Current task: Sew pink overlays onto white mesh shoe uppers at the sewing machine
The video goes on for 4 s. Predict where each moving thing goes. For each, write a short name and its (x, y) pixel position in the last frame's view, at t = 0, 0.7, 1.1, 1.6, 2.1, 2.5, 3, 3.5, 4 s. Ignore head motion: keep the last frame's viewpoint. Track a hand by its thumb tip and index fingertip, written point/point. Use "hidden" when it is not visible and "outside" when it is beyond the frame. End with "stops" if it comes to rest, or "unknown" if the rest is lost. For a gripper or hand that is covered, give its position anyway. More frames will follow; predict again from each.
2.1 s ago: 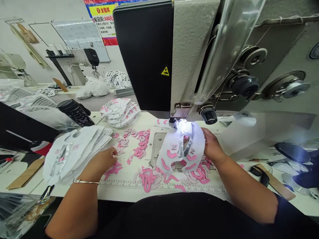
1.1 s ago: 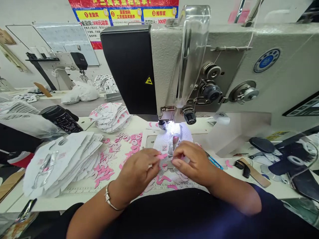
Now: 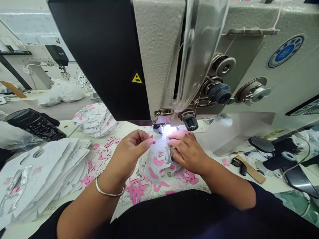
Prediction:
pink overlay piece: (153, 139) (162, 141) stops
left hand: (152, 140)/(148, 140) (160, 140)/(157, 140) stops

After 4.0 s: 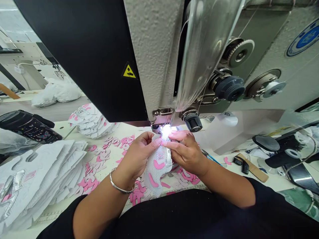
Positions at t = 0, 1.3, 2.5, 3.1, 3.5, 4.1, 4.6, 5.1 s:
white mesh shoe upper: (160, 161) (161, 160) (161, 158) (161, 156) (161, 155) (160, 152) (158, 150) (157, 150)
left hand: (162, 141)/(157, 140) (165, 136)/(165, 135) (165, 137)/(165, 133) (163, 136)/(163, 134) (161, 136)/(162, 134) (157, 142)/(160, 139) (154, 148)/(159, 142) (153, 147)/(159, 140)
right hand: (172, 146)/(163, 145) (173, 144)/(165, 142) (173, 144)/(165, 140) (173, 143)/(164, 137) (171, 142)/(163, 135) (170, 142)/(162, 135) (171, 142)/(165, 137) (170, 142)/(165, 136)

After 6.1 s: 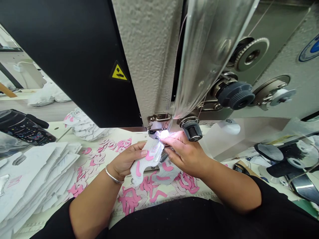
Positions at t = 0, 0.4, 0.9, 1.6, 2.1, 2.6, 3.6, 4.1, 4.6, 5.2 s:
left hand: (148, 153)/(156, 147) (148, 154)/(156, 147) (152, 153)/(158, 151) (152, 152)/(156, 155) (152, 152)/(158, 154) (152, 153)/(157, 153) (150, 153)/(157, 153) (150, 152)/(157, 154) (150, 153)/(157, 152) (150, 152)/(156, 149)

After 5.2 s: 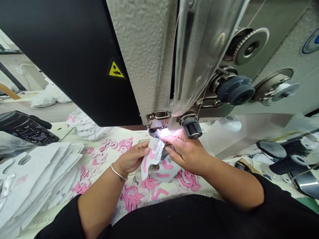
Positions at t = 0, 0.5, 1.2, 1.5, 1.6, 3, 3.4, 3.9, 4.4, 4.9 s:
left hand: (151, 150)/(157, 148) (150, 148)/(152, 148) (151, 148)/(150, 151) (151, 148)/(150, 151) (151, 148)/(151, 151) (152, 149)/(154, 151) (152, 149)/(152, 152) stops

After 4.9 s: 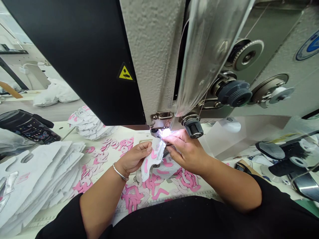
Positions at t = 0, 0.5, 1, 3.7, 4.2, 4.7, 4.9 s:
white mesh shoe upper: (157, 154) (157, 154) (157, 156) (9, 201) outside stops
thin sewing thread: hidden hidden hidden hidden (176, 121) (152, 156) hidden
left hand: (154, 149)/(152, 153) (154, 149)/(154, 153) (152, 154)/(153, 158) (49, 173)/(44, 172) (174, 124)/(166, 119) (149, 191)/(146, 189) unknown
right hand: (169, 146)/(163, 137) (168, 146)/(163, 138) (169, 146)/(162, 139) (198, 162)/(193, 158) (197, 170)/(190, 168) (199, 186)/(192, 189) (198, 184)/(191, 186)

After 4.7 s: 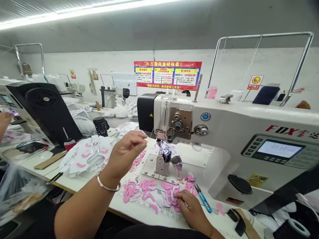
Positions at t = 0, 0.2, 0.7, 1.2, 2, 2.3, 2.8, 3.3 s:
thin sewing thread: (150, 136) (154, 136) (143, 146) (151, 159) (138, 147) (149, 145) (155, 167) (155, 151)
left hand: (146, 144)/(145, 144) (145, 151)/(146, 151) (137, 144)/(137, 149) (151, 160)/(146, 163) (127, 139)/(125, 146) (146, 144)/(147, 148) (151, 166)/(152, 169) (144, 184)/(145, 188)
right hand: (179, 198)/(174, 199) (179, 197)/(174, 197) (193, 214)/(188, 210) (194, 212)/(190, 207) (196, 216)/(190, 213) (195, 216)/(190, 214) (195, 214)/(190, 210) (156, 151)/(153, 148)

